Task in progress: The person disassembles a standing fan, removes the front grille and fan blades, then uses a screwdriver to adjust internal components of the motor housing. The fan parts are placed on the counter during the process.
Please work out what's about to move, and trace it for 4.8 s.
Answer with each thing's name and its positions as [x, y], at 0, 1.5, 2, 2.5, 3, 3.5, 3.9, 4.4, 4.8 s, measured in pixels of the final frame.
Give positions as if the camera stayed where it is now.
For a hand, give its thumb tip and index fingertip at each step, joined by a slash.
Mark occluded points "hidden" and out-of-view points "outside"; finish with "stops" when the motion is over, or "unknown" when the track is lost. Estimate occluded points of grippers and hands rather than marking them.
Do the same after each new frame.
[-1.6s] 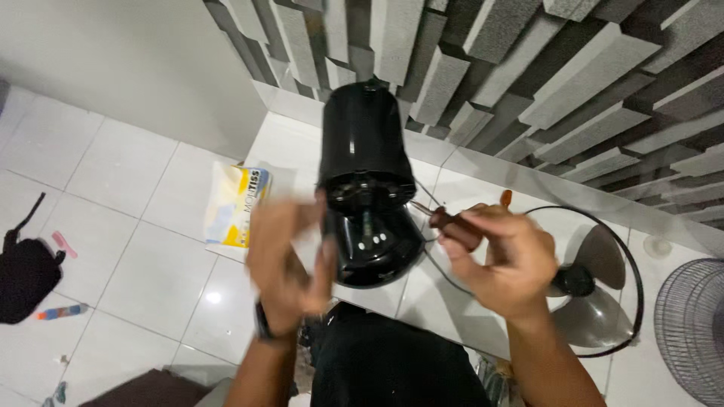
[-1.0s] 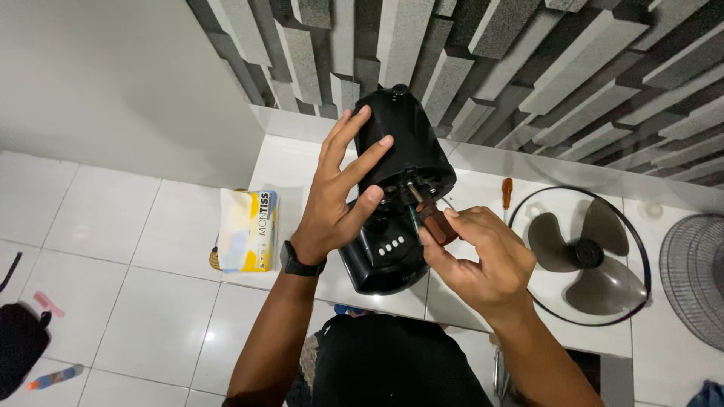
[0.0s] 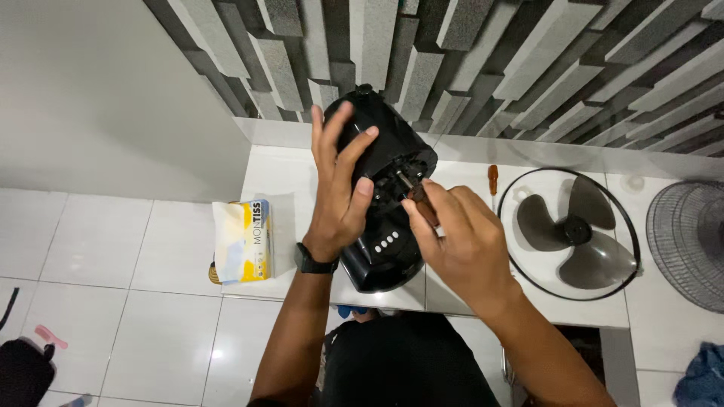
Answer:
stubby brown-handled screwdriver: [421, 200] [438, 189] [433, 184] [437, 184] [439, 188] [441, 186] [439, 191] [440, 187] [438, 185]
left hand: [370, 177]/[373, 134] [396, 177]/[393, 141] [395, 177]/[398, 144] [396, 180]/[399, 147] [396, 179]/[397, 146] stops
right hand: [407, 207]/[425, 182] [416, 198]/[445, 182] [428, 196]/[437, 179] [432, 194]/[446, 169] [429, 199]/[451, 163] [432, 193]/[451, 155] [431, 202]/[450, 155] [434, 191]/[454, 144] [432, 194]/[442, 151]

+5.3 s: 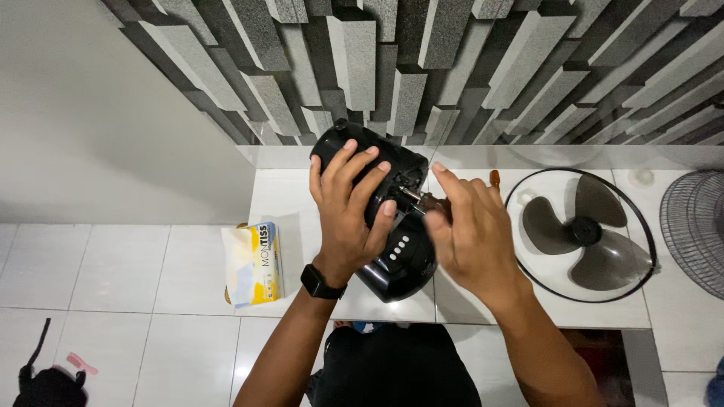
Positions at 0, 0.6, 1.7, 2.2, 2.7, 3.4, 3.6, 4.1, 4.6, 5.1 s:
stubby brown-handled screwdriver: [431, 205] [429, 203] [431, 205] [430, 200] [432, 204] [432, 203] [430, 205] [436, 235] [427, 237] [426, 238]
left hand: [391, 199]/[384, 165] [393, 198]/[384, 165] [393, 200]/[383, 164] [392, 200]/[381, 163] [372, 194]/[382, 158] [374, 195]/[379, 157] [374, 196]/[377, 158] [373, 208]/[348, 152] [390, 232]/[340, 161] [397, 229]/[346, 163]
right hand: [421, 216]/[438, 167] [424, 212]/[436, 168] [423, 216]/[430, 174] [423, 209]/[432, 168] [427, 211]/[434, 174] [423, 211]/[435, 171] [420, 218]/[430, 178] [422, 246]/[438, 222] [412, 237]/[422, 224] [412, 242]/[424, 227]

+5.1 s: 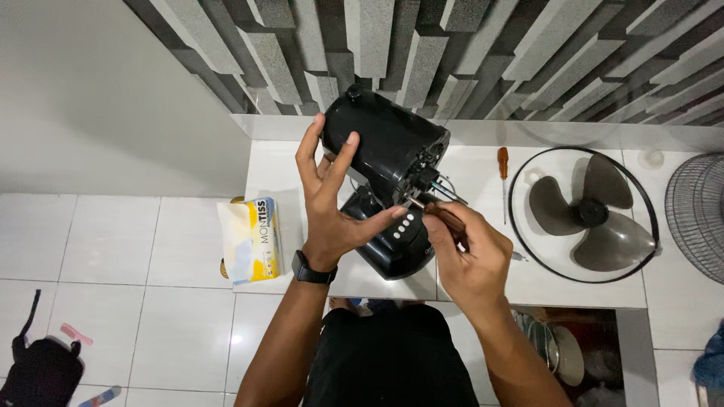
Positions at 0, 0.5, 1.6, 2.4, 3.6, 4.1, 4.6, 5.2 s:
stubby brown-handled screwdriver: [440, 217] [434, 217] [429, 226] [433, 227] [439, 220] [429, 229] [431, 225] [432, 221]
left hand: [409, 207]/[357, 133] [405, 204]/[356, 134] [406, 201]/[362, 136] [404, 206]/[356, 139] [401, 207]/[337, 149] [419, 228]/[429, 225] [416, 219]/[431, 215] [418, 222]/[432, 214]
right hand: [425, 221]/[437, 204] [420, 225]/[434, 202] [413, 228]/[416, 208] [421, 235]/[427, 207] [427, 227]/[429, 204] [425, 239]/[445, 225] [436, 245]/[446, 218] [439, 241]/[449, 220]

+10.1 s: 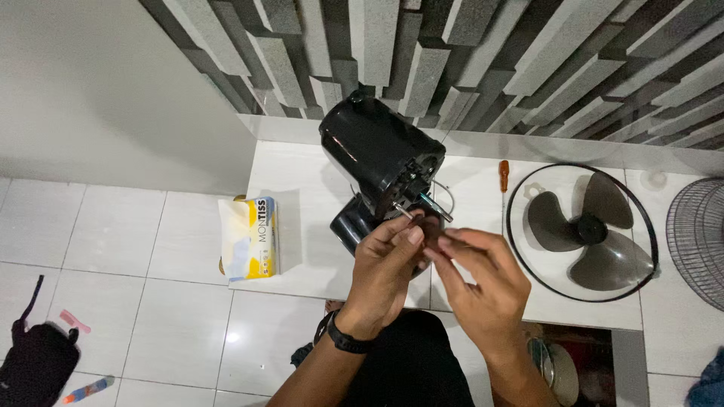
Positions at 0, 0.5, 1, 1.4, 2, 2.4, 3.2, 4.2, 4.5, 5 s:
stubby brown-handled screwdriver: [427, 228] [441, 229] [443, 229] [447, 228] [448, 226] [446, 226] [447, 211] [451, 219] [447, 221] [444, 223]
left hand: [413, 234]/[422, 216] [428, 225]/[432, 219] [430, 220]/[439, 222] [431, 220]/[434, 220] [432, 221]/[433, 221] [430, 222]/[434, 217] [356, 174]/[317, 123] [365, 184]/[324, 130] [359, 187]/[322, 133] [360, 190]/[316, 135]
right hand: [434, 253]/[447, 240] [440, 243]/[455, 231] [441, 243]/[457, 229] [445, 238]/[460, 225] [448, 237]/[460, 224] [444, 231]/[453, 221] [446, 218]/[442, 204] [436, 222]/[438, 211] [434, 227]/[449, 209] [436, 232]/[453, 211]

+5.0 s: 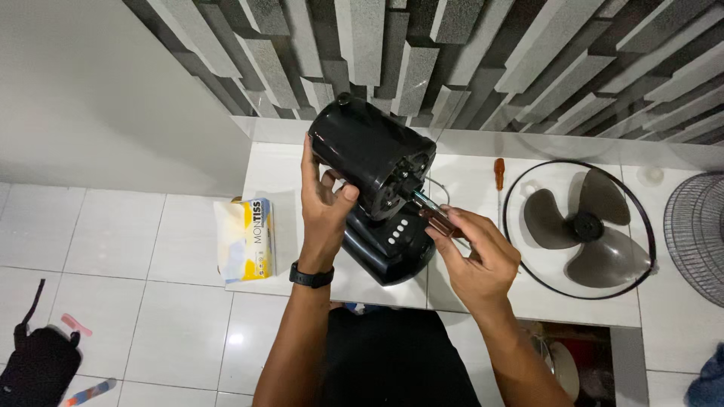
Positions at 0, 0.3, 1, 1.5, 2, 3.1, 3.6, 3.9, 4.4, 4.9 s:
left hand: [355, 189]/[313, 136] [360, 188]/[312, 138] [362, 187]/[309, 141] [431, 240]/[439, 233] [426, 216]/[445, 214] [428, 214]/[443, 217] [427, 214]/[442, 208] [430, 215]/[441, 210] [427, 214]/[440, 211] [427, 211]/[440, 201]
right hand: [432, 230]/[448, 208] [432, 232]/[444, 213] [441, 231]/[447, 213] [447, 228]/[451, 214] [445, 232]/[454, 211] [447, 237]/[460, 210] [449, 233]/[456, 211] [445, 237]/[453, 215] [442, 235]/[454, 210] [441, 231]/[449, 207]

